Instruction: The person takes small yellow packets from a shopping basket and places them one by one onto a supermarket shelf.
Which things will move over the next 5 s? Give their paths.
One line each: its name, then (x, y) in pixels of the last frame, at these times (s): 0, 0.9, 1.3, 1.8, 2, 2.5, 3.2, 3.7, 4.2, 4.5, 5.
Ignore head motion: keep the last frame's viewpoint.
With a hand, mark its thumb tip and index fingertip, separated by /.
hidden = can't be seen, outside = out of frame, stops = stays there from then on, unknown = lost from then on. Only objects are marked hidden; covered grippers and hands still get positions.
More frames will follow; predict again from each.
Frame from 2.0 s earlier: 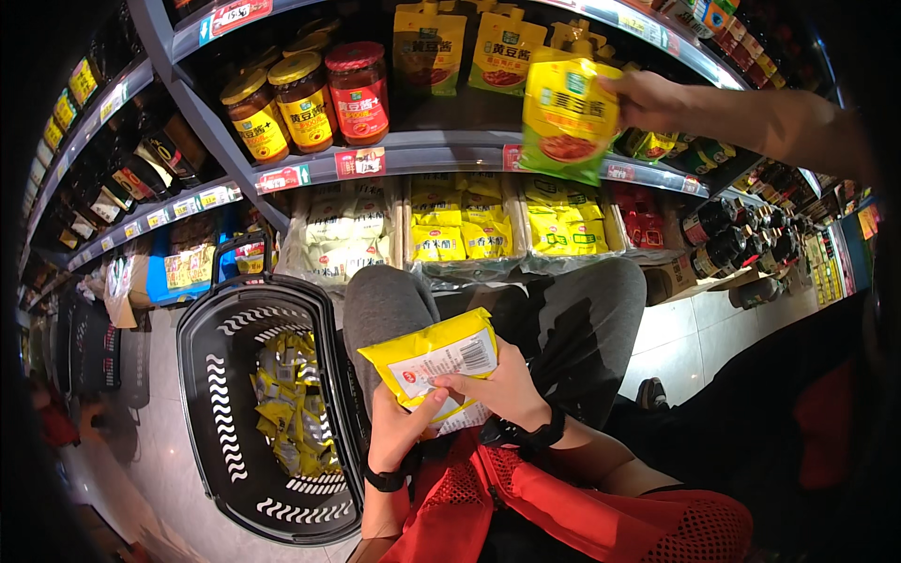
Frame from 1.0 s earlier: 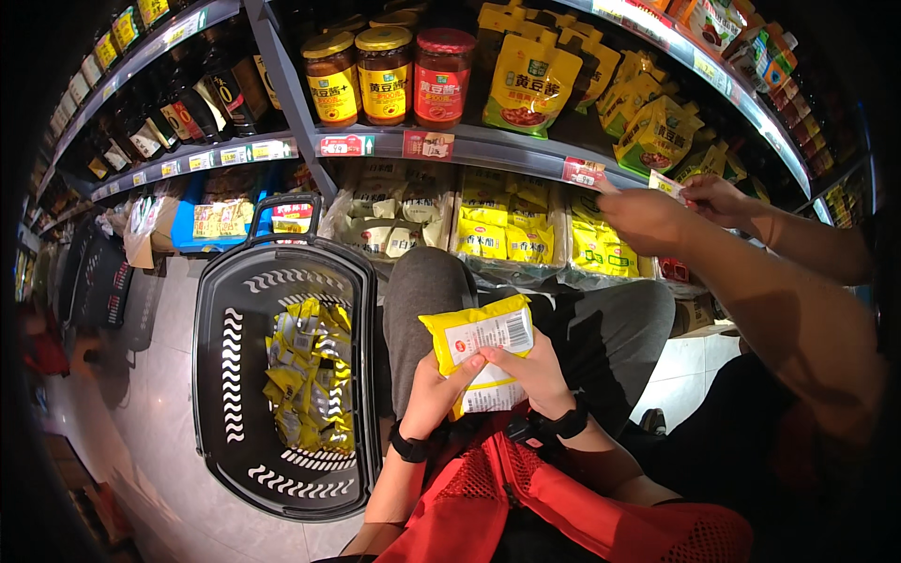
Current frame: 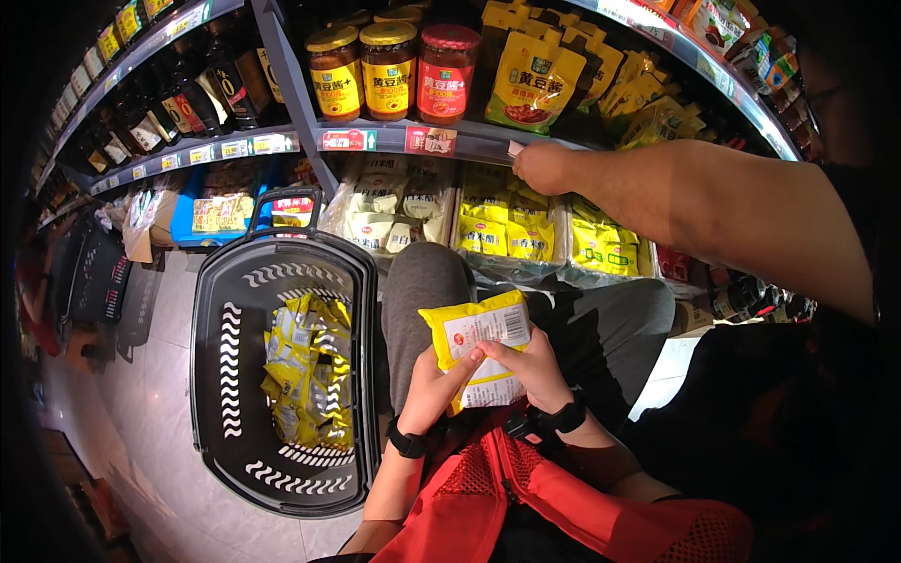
yellow rice vinegar packet: (480, 349) (479, 349) (479, 349) (485, 346) (480, 347) (480, 345) (480, 333) (482, 333) (509, 327) stops
left hand: (477, 356)/(477, 340) (475, 356)/(478, 342) (477, 355)/(477, 342) (465, 349)/(470, 338) (453, 346)/(455, 335) (441, 333)/(448, 326) (485, 352)/(478, 340) (495, 354)/(482, 332) (527, 351)/(522, 345) (527, 347)/(524, 357) (532, 361)/(529, 357)
right hand: (488, 343)/(486, 327) (487, 344)/(485, 325) (487, 344)/(486, 325) (490, 352)/(491, 327) (487, 355)/(492, 326) (487, 351)/(486, 322) (497, 322)/(484, 313) (494, 317)/(473, 315) (524, 311)/(488, 317) (520, 312)/(489, 317) (517, 314)/(489, 318)

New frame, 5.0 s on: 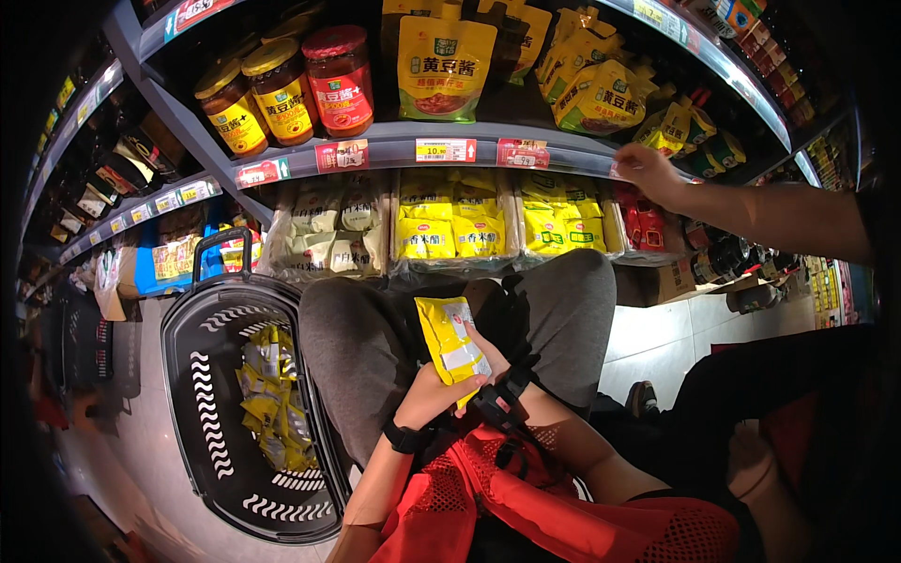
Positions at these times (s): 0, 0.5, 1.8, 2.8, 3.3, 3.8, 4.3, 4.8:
yellow rice vinegar packet: (453, 346) (452, 345) (451, 344) (481, 314) (416, 348) (424, 355) (450, 327) (481, 216)
left hand: (479, 380)/(477, 372) (479, 379)/(479, 374) (478, 377)/(477, 374) (451, 345)/(435, 320) (348, 337)/(403, 293) (348, 348)/(414, 298) (363, 362)/(407, 301) (432, 359)/(446, 334)

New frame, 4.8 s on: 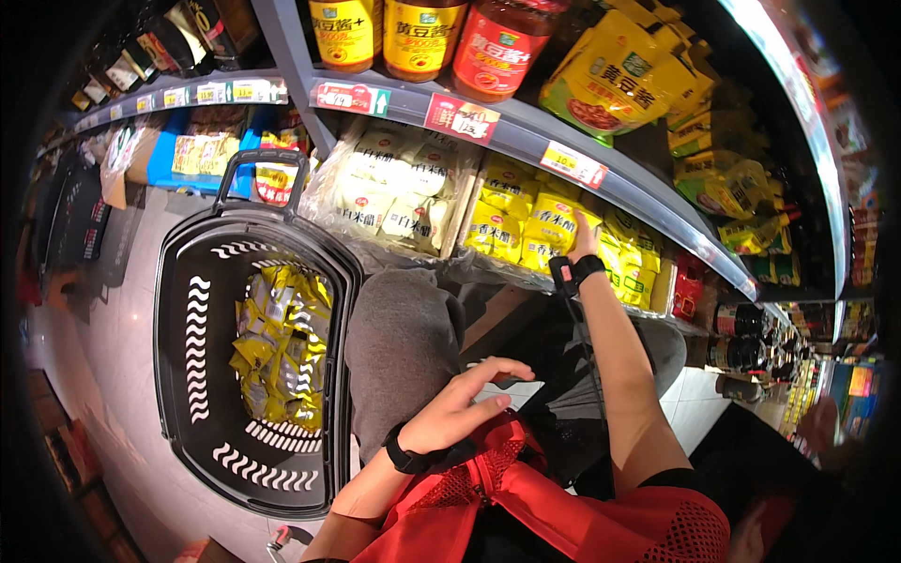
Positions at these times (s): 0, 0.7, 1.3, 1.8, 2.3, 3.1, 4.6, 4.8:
yellow rice vinegar packet: (558, 225) (549, 208) (545, 204) hidden hidden hidden hidden hidden
yellow rice vinegar packet: hidden hidden hidden hidden (267, 346) (275, 337) (516, 409) (512, 403)
left hand: (510, 399)/(529, 374) (538, 402)/(540, 372) (525, 401)/(537, 382) (285, 345)/(283, 339) (280, 350)/(252, 353) (270, 339)/(263, 344) (510, 448)/(500, 392) (511, 442)/(508, 396)
right hand: (580, 211)/(568, 212) (553, 200)/(569, 184) (536, 203)/(555, 192) (505, 278)/(505, 261) (486, 333)/(482, 325) (488, 334)/(484, 326) (534, 415)/(526, 366) (536, 408)/(529, 366)

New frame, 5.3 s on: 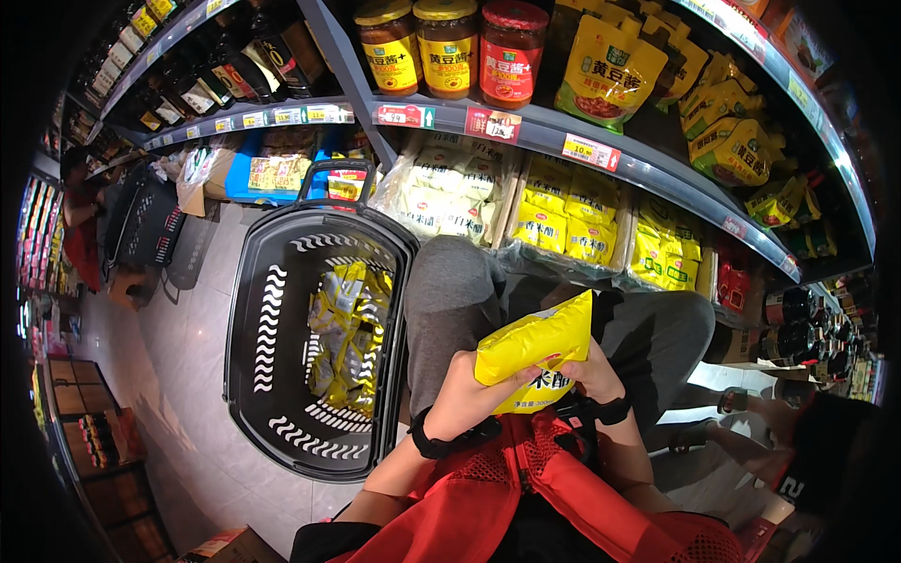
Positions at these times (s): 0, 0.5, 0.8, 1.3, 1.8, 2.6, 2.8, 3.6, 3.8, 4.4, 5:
yellow rice vinegar packet: (536, 353) (539, 345) (545, 336) (545, 327) (548, 325) (571, 297) (597, 244) hidden hidden hidden hidden
left hand: (533, 372)/(533, 353) (519, 342)/(529, 337) (521, 333)/(531, 324) (528, 332)/(534, 314) (535, 337)/(538, 317) (534, 330)/(535, 306) (537, 331)/(548, 315) (561, 349)/(566, 332) (561, 349)/(563, 334) (562, 345)/(564, 338) (389, 306)/(408, 297)
right hand: (562, 364)/(542, 327) (556, 337)/(548, 318) (560, 331)/(555, 312) (562, 319)/(556, 306) (565, 321)/(556, 310) (584, 307)/(579, 282) (599, 256)/(598, 236) (582, 159)/(587, 146) (573, 161)/(578, 149) (561, 162)/(567, 148) (546, 259)/(538, 257)

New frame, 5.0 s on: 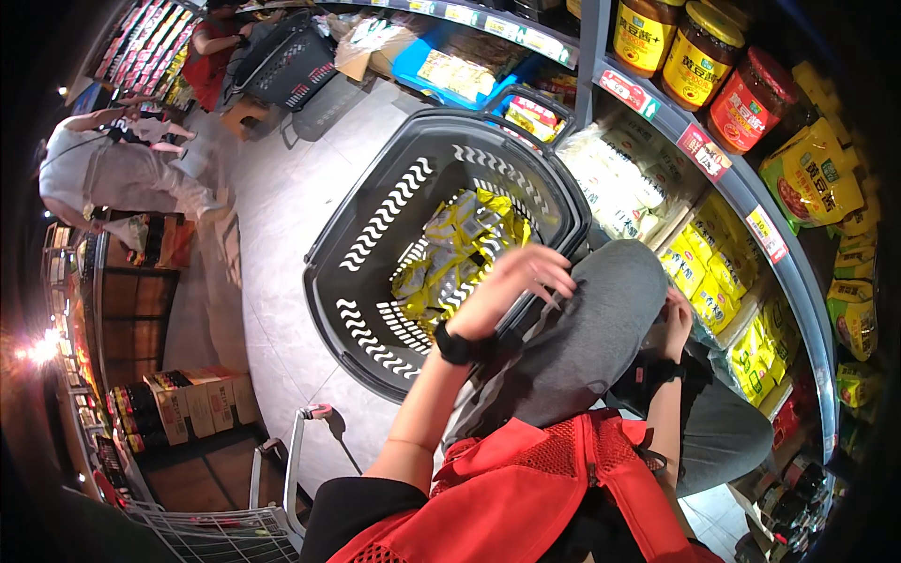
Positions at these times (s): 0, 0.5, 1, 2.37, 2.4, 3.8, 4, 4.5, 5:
yellow rice vinegar packet: hidden hidden (449, 281) (564, 322) (590, 325) (650, 427) (653, 426) (697, 401) (660, 412)
left hand: (542, 266)/(560, 267) (457, 294)/(448, 290) (470, 294)/(455, 292) (527, 310)/(502, 328) (551, 325)/(523, 341) (654, 433)/(663, 412) (655, 427)/(663, 407) (670, 411)/(678, 384) (662, 397)/(654, 399)
right hand: (672, 297)/(666, 290) (612, 324)/(606, 318) (610, 333)/(604, 328) (660, 302)/(655, 289) (668, 310)/(661, 294) (647, 450)/(669, 404) (648, 443)/(657, 408) (702, 415)/(709, 392) (675, 434)/(682, 373)

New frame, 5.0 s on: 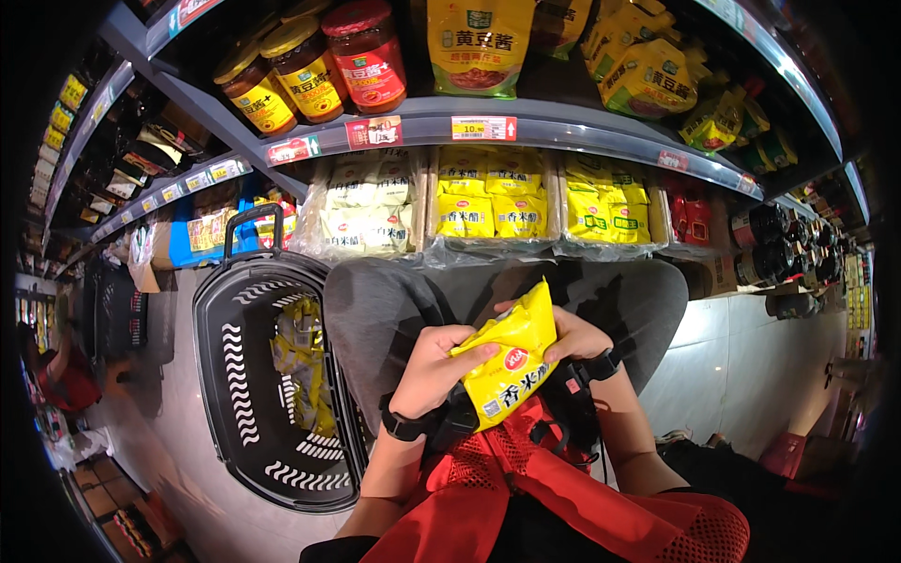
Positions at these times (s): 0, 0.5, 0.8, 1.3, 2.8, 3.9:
yellow rice vinegar packet: (508, 359) (516, 227) (498, 185) (503, 189) hidden hidden
left hand: (491, 350)/(491, 355) (469, 301)/(475, 291) (478, 299)/(485, 293) (488, 286)/(490, 279) (320, 336)/(330, 329) (309, 402)/(307, 404)
right hand: (543, 361)/(505, 309) (534, 215)/(518, 220) (513, 164)/(506, 169) (503, 173)/(517, 157) (482, 209)/(483, 190) (501, 312)/(499, 309)

